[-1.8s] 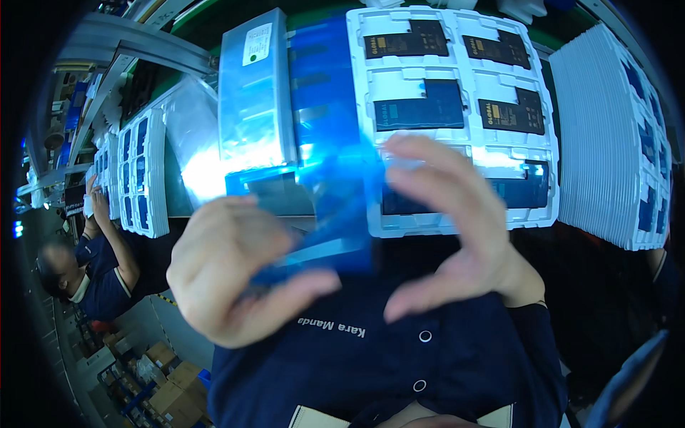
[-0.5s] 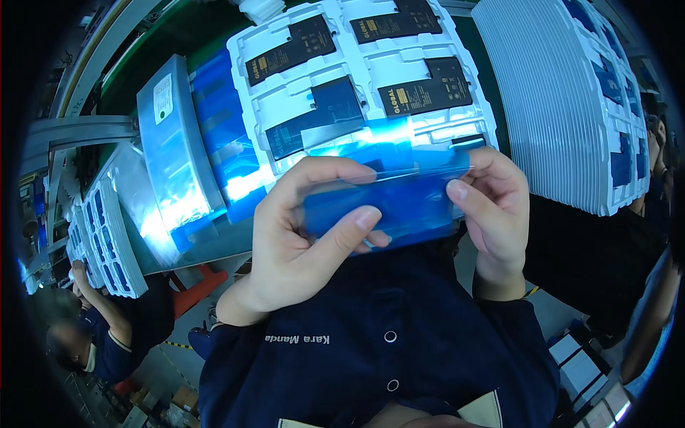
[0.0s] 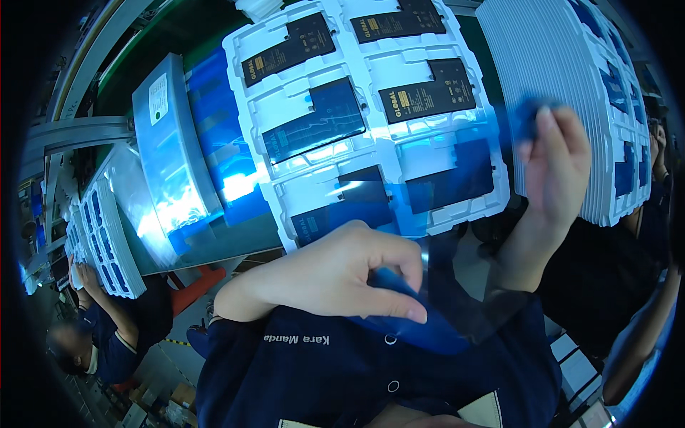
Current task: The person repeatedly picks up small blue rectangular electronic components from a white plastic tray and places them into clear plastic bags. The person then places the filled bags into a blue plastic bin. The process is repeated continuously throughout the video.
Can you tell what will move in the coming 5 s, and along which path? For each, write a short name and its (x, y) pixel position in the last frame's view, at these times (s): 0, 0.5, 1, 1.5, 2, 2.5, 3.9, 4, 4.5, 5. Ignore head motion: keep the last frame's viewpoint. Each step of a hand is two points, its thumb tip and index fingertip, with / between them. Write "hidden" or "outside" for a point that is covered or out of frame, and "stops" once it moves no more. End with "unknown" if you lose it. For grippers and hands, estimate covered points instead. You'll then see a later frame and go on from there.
clear backing sheet with blue films: (423, 300) (377, 221) (382, 223) (380, 208) (329, 180) (265, 137) (259, 169) (260, 168) (263, 167) (233, 136)
blue protective film: (471, 144) (431, 97) (427, 94) (413, 91) stops
blue protective film: hidden hidden hidden hidden (334, 140) (268, 80) (304, 53) (304, 52) (292, 54) (288, 55)
left hand: (414, 314)/(405, 292) (388, 169)/(374, 149) (391, 178)/(372, 157) (380, 159)/(367, 145) (258, 118)/(305, 101) (239, 86)/(246, 87) (264, 140)/(253, 121) (263, 140)/(252, 120) (262, 132)/(258, 111) (175, 74)/(220, 74)
right hand: (533, 125)/(527, 102) (471, 95)/(474, 71) (467, 94)/(467, 74) (471, 100)/(491, 54) (402, 108)/(361, 98) (285, 56)/(288, 46) (323, 34)/(328, 19) (323, 34)/(328, 19) (323, 39)/(327, 19) (281, 98)/(263, 77)

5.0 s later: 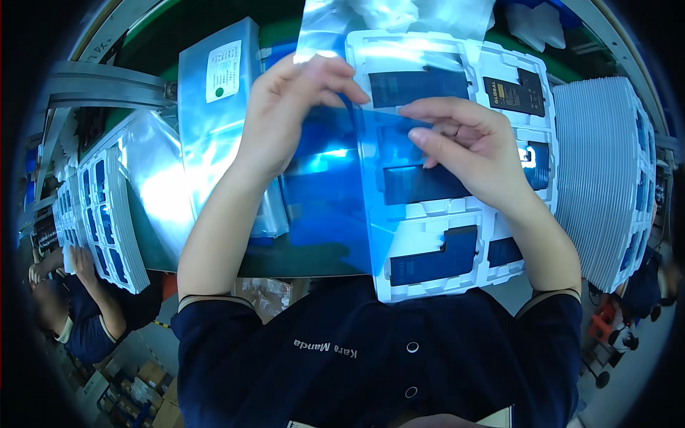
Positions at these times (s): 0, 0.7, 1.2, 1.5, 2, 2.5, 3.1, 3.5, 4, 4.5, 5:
white plastic battery tray: (476, 166) (476, 166) (476, 166) (476, 166) (476, 166) (476, 166) (476, 166) (476, 166) (477, 162) (495, 175) (515, 180)
clear backing sheet with blue films: (359, 160) (385, 159) (381, 159) (386, 177) (385, 180) (384, 181) (385, 183) (385, 181) (383, 182) (383, 170) (296, 84)
blue protective film: (533, 166) (533, 166) (533, 166) (533, 166) (533, 166) (533, 166) (533, 166) (533, 166) (533, 166) (551, 188) (574, 198)
blue protective film: (420, 83) (420, 83) (420, 83) (420, 83) (420, 83) (420, 83) (420, 83) (420, 83) (420, 83) (433, 89) (430, 73)
blue protective film: hidden (391, 125) (402, 112) (510, 75) (522, 92) (522, 93) (521, 93) (518, 94) (519, 95) (540, 99) (554, 96)
left hand: (301, 50)/(349, 75) (366, 123)/(366, 77) (353, 108)/(322, 132) (365, 131)/(353, 121) (361, 137)/(365, 121) (362, 143)/(362, 121) (361, 145)/(364, 124) (362, 141)/(363, 125) (364, 141)/(361, 125) (364, 133)/(362, 122) (276, 62)/(292, 48)
right hand: (425, 139)/(410, 107) (427, 122)/(423, 92) (447, 107)/(441, 90) (527, 79)/(518, 66) (540, 97)/(544, 79) (541, 99)/(542, 83) (536, 100)/(539, 86) (538, 105)/(550, 87) (548, 240)/(544, 250) (570, 288)/(569, 257) (517, 291)/(531, 243)

